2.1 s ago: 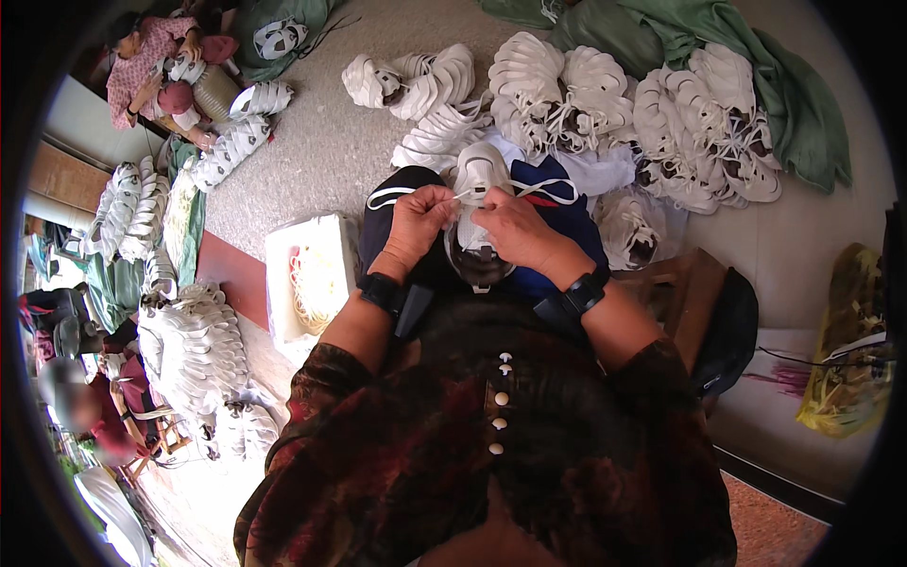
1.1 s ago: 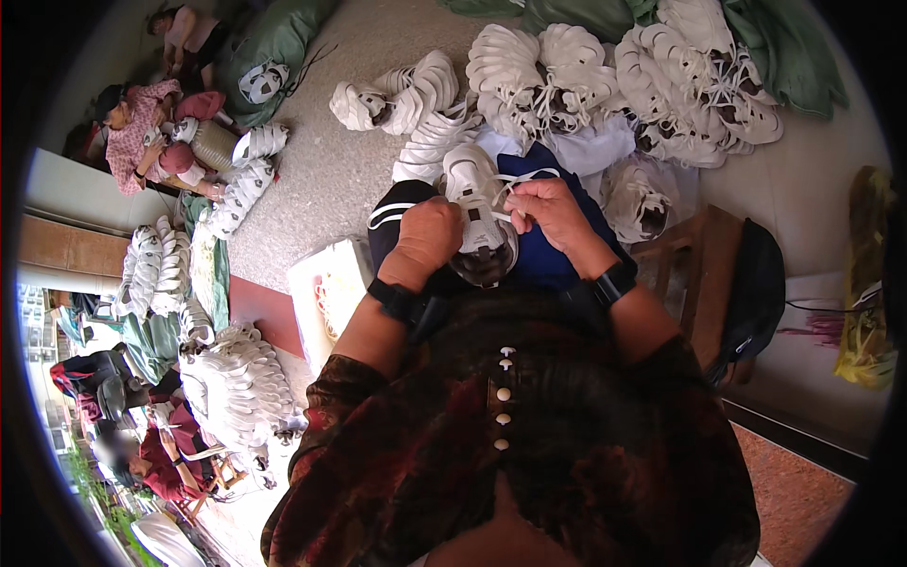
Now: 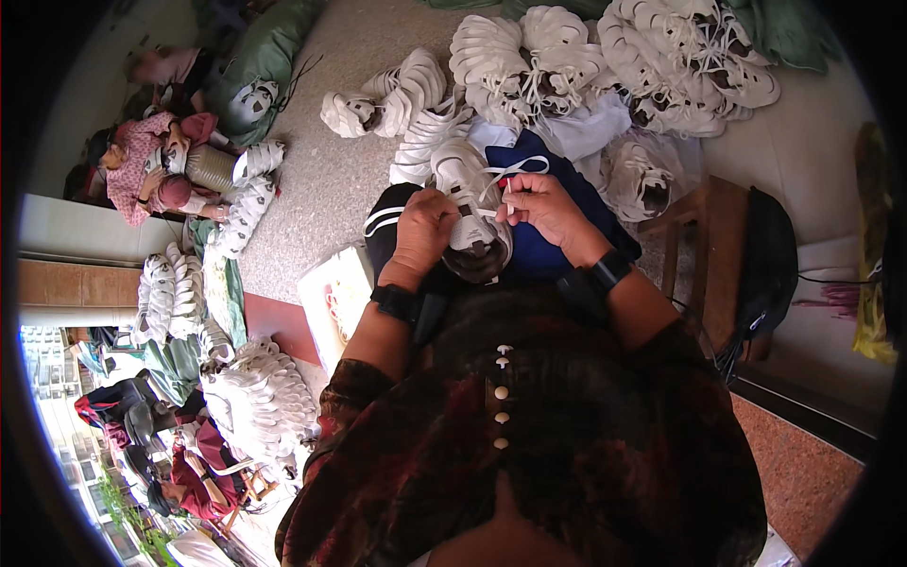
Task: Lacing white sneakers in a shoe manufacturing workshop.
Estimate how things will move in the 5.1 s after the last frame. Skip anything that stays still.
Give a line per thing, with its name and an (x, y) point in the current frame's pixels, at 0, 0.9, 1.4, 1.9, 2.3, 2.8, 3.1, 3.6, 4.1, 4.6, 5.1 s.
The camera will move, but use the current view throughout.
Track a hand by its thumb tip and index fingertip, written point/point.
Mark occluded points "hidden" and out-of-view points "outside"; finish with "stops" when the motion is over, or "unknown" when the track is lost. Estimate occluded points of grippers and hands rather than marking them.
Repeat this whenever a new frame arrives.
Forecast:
white shoelace: (485, 207) (492, 205) (496, 195) (496, 205) (478, 206) (454, 203) (457, 205) (460, 197) stops
left hand: (452, 217)/(452, 213) (478, 216)/(473, 211) (478, 213)/(472, 211) (482, 202)/(481, 195) (455, 176)/(455, 185) (433, 225)/(437, 231) (412, 193)/(419, 201) (441, 187)/(431, 181) (453, 233)/(450, 226) (451, 229)/(449, 219) (453, 228)/(452, 214)
right hand: (506, 194)/(506, 199) (512, 197)/(516, 198) (513, 194)/(513, 196) (506, 197)/(503, 201) (490, 194)/(489, 196) (483, 209)/(487, 211) stops

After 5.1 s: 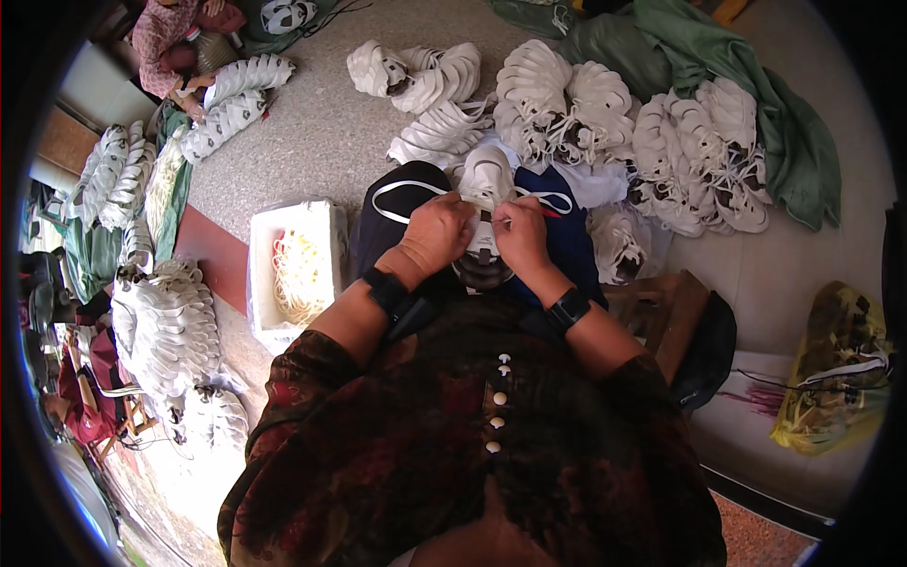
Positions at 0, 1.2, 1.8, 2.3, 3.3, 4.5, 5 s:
left hand: (465, 227)/(470, 214) (255, 199)/(256, 212) (471, 205)/(475, 197) (462, 206)/(465, 207) (444, 204)/(437, 191) (456, 223)/(451, 217) (457, 224)/(464, 216)
right hand: (498, 219)/(498, 219) (667, 227)/(666, 227) (509, 211)/(511, 211) (515, 203)/(517, 200) (530, 209)/(533, 206) (506, 227)/(509, 217) (501, 214)/(514, 216)

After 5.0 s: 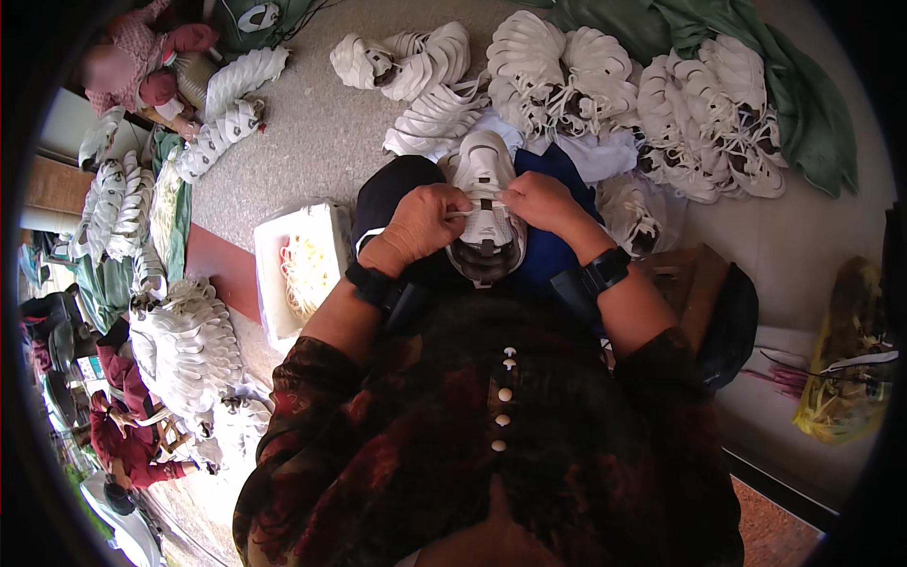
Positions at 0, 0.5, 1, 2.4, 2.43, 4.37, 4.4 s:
left hand: (456, 219)/(462, 210) (468, 208)/(472, 200) (469, 204)/(468, 198) (461, 210)/(458, 205) (458, 207)/(456, 203) (445, 201)/(441, 209) (446, 201)/(443, 208)
right hand: (501, 202)/(515, 203) (501, 210)/(508, 209) (500, 209)/(509, 205) (535, 204)/(525, 196) (538, 204)/(531, 198) (504, 203)/(512, 203) (503, 203)/(512, 203)

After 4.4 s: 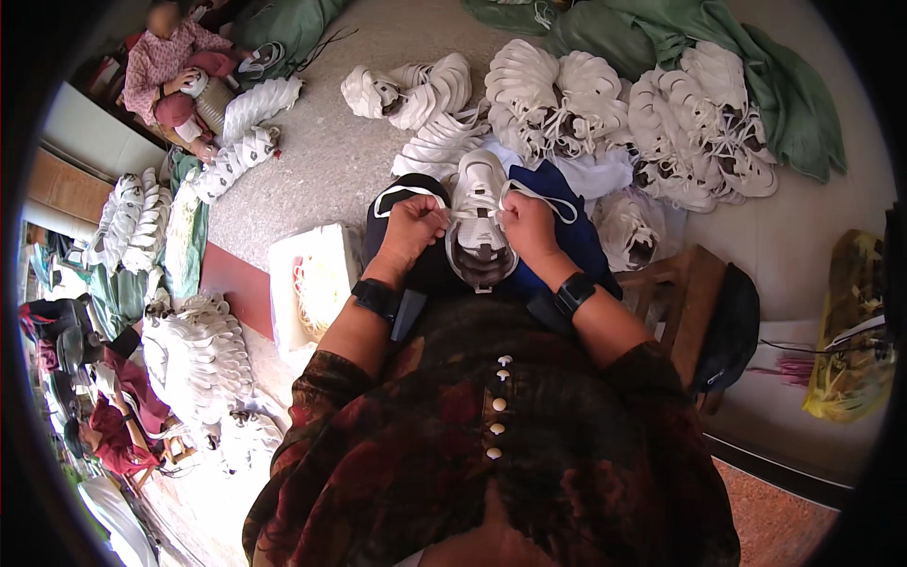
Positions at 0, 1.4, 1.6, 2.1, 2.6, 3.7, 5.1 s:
left hand: (446, 213)/(443, 220) (459, 230)/(453, 225) (454, 229)/(454, 221) (450, 234)/(455, 222) (486, 235)/(481, 231) (322, 255)/(318, 256) (458, 220)/(444, 218)
right hand: (499, 215)/(507, 214) (473, 224)/(469, 218) (471, 224)/(472, 219) (485, 215)/(483, 213) (527, 195)/(521, 199) (659, 210)/(660, 220) (506, 214)/(517, 220)

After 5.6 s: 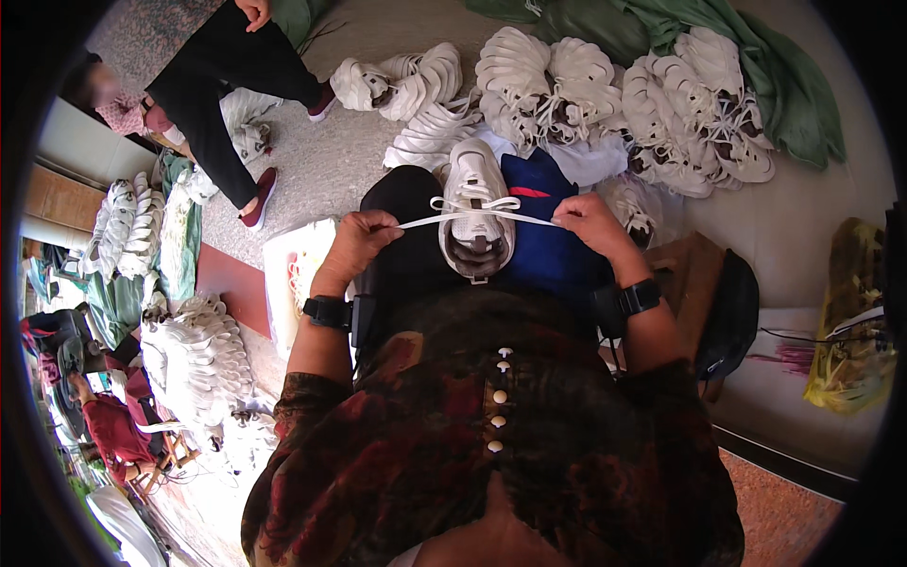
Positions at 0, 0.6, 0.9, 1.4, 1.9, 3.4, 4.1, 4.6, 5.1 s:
left hand: (395, 234)/(393, 231) (322, 264)/(320, 266) (434, 252)/(431, 253) (487, 242)/(482, 244) (483, 239)/(482, 239) (442, 240)/(440, 247) (438, 216)/(439, 212) stops
right hand: (555, 220)/(557, 221) (647, 196)/(647, 197) (534, 238)/(542, 242) (506, 213)/(518, 217) (505, 208)/(517, 212) (492, 220)/(500, 222) (449, 232)/(454, 235) (452, 228)/(461, 234) (456, 227)/(462, 228)

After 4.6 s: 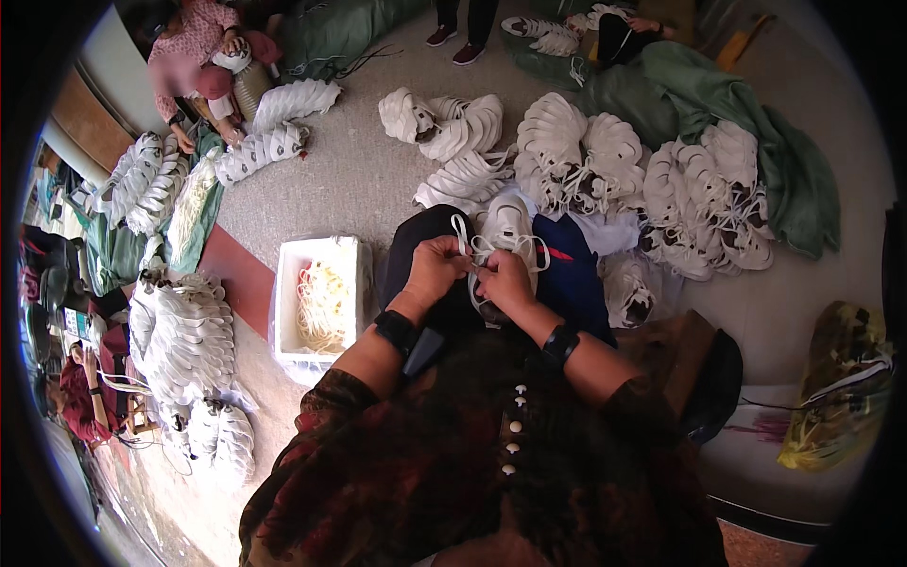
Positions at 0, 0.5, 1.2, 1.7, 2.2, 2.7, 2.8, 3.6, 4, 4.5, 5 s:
white sneaker upper: (506, 252) (504, 251) (504, 249) (504, 247) (507, 251) (514, 245) (567, 229) (585, 222) (502, 255) (504, 247) hidden
white shoelace: (499, 244) (496, 245) (501, 244) (506, 239) (504, 248) (478, 266) (481, 264) (493, 248) (499, 241) (504, 237) hidden
white sneaker upper: hidden hidden hidden hidden hidden hidden (500, 250) (436, 177) (427, 185) (449, 191) (507, 249)
left hand: (469, 259)/(470, 254) (471, 254)/(472, 251) (477, 254)/(475, 254) (476, 269)/(478, 248) (474, 243)/(474, 229) (449, 230)/(452, 224) (453, 232)/(455, 229) (436, 223)/(428, 210) (431, 230)/(421, 219) (454, 252)/(440, 240) (492, 303)/(496, 279)
right hand: (477, 268)/(484, 276) (481, 269)/(487, 271) (488, 275)/(488, 267) (492, 277)/(490, 272) (494, 314)/(492, 304) (526, 289)/(531, 272) (568, 260)/(574, 245) (581, 263)/(592, 254) (503, 303)/(499, 289) (492, 296)/(491, 281) (524, 271)/(525, 250)

